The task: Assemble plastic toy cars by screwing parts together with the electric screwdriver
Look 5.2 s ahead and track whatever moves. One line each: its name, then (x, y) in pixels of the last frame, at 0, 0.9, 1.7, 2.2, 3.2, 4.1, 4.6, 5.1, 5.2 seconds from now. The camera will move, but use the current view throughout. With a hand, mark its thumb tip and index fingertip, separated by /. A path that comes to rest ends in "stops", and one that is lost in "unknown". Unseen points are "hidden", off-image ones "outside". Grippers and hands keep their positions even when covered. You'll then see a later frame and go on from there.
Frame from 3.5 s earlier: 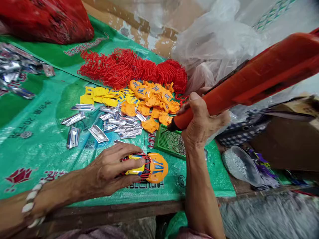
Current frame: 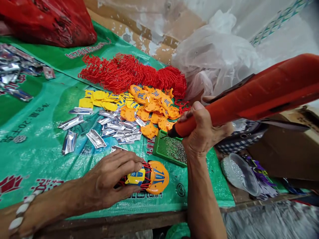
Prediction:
red electric screwdriver: (249, 96) (238, 94) (213, 166) (196, 180) hidden (246, 85) stops
orange and black toy car: (146, 177) (145, 177) (145, 178) (146, 176) (149, 175) (86, 169) (63, 165) (85, 161) (89, 160)
silver side panel: hidden hidden hidden hidden hidden hidden (113, 122) (90, 174) (95, 176)
left hand: (139, 184)/(144, 171) (135, 184)/(143, 168) (141, 191)/(143, 169) (143, 192)/(144, 168) (145, 190)/(144, 170) (48, 183)/(79, 146) (44, 164)/(73, 144) (84, 164)/(87, 142) (89, 163)/(88, 143)
right hand: (199, 102)/(205, 100) (192, 102)/(198, 102) unknown

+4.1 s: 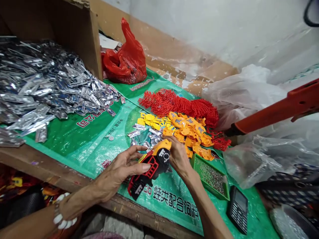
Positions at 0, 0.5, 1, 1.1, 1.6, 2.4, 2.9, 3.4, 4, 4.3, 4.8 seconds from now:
orange and black toy car: (150, 169) (149, 160) (156, 162) (157, 161) (161, 166) (165, 165) (168, 176) (164, 186) (172, 190) (174, 193) (172, 192)
silver side panel: hidden (167, 139) (169, 169) (170, 172) (183, 176) (179, 180) (194, 181) (184, 184) (181, 200) (180, 202) (175, 197)
left hand: (150, 167)/(149, 151) (149, 156)/(149, 148) (164, 162)/(152, 149) (165, 163)/(153, 150) (170, 168)/(155, 154) (177, 174)/(158, 156) (160, 189)/(169, 180) (173, 189)/(169, 185) (180, 189)/(174, 180) (182, 196)/(175, 186) (177, 194)/(172, 185)
right hand: (165, 146)/(160, 144) (164, 140)/(165, 141) (168, 164)/(167, 162) (170, 167)/(169, 163) (186, 176)/(180, 165) (183, 180)/(176, 169) (197, 185)/(193, 172) (187, 185)/(185, 172) (184, 195)/(182, 188) (183, 197)/(182, 189) (178, 193)/(175, 185)

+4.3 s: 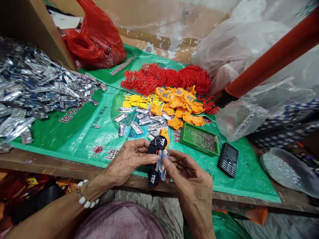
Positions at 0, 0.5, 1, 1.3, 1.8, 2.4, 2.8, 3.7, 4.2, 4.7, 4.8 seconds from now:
silver side panel: (161, 164) (159, 161) (161, 157) (162, 158) (163, 159) (163, 160) (166, 163) (164, 160) (166, 159) (164, 158) (163, 158)
left hand: (162, 158)/(158, 153) (160, 158)/(157, 153) (163, 158)/(160, 153) (165, 158)/(161, 154) (165, 156)/(162, 152) (166, 157)/(163, 153) (167, 160)/(165, 157) (166, 156)/(161, 154) (168, 158)/(165, 155) stops
right hand: (164, 159)/(164, 153) (163, 157)/(159, 151) (162, 166)/(160, 152) (162, 165)/(160, 153) (166, 160)/(163, 150) (167, 160)/(162, 154) (168, 158)/(165, 156) (170, 178)/(167, 164) (171, 180)/(165, 162) (168, 179)/(163, 162) (170, 177)/(166, 162)

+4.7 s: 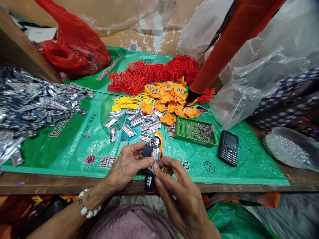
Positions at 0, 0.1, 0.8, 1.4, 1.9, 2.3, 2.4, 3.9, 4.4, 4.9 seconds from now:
red electric screwdriver: (229, 41) (229, 41) (229, 41) (229, 41) (229, 41) (255, 5) outside (252, 36) (245, 49) (240, 53)
orange and black toy car: (152, 162) (151, 161) (165, 153) (166, 152) (168, 151) (174, 154) (174, 153) (173, 147) stops
silver side panel: (155, 159) (153, 160) (164, 154) (164, 153) (166, 152) (172, 155) (172, 154) (172, 148) stops
left hand: (157, 159)/(157, 153) (156, 161)/(157, 153) (164, 153)/(170, 140) (164, 163)/(166, 154) (166, 162)/(169, 153) (170, 162)/(176, 155) (171, 161)/(175, 155) (168, 155)/(172, 150) (168, 153)/(172, 150) (166, 154)/(170, 150)
right hand: (161, 181)/(150, 165) (162, 178)/(153, 164) (176, 151)/(179, 148) (176, 152)/(179, 149) (207, 132)/(209, 126) (218, 49)/(238, 23) (221, 38)/(244, 15) (214, 67)/(223, 58) (206, 75)/(214, 71) (205, 75)/(211, 75)

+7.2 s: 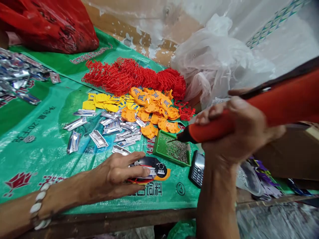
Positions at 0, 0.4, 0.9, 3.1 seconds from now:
red electric screwdriver: (254, 110) (239, 97) (237, 94) (222, 149)
left hand: (143, 183)/(150, 172) (141, 182)/(149, 173) (141, 182)/(150, 174) (136, 174)/(149, 174)
right hand: (233, 102)/(233, 103) (200, 101)/(205, 101) (196, 101)/(199, 102) unknown

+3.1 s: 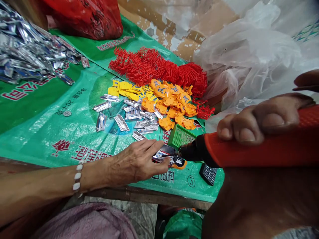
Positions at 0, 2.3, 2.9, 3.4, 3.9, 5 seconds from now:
red electric screwdriver: (259, 143) outside stops
orange and black toy car: (168, 158) (160, 153) (155, 156) hidden hidden (158, 154)
silver side panel: (162, 155) hidden hidden hidden hidden (150, 160)
silver side panel: (65, 78) (65, 78) (65, 78) (66, 81) (80, 95) (160, 142)
left hand: (155, 158)/(167, 160) (163, 147)/(156, 139) (154, 174)/(149, 155) unknown

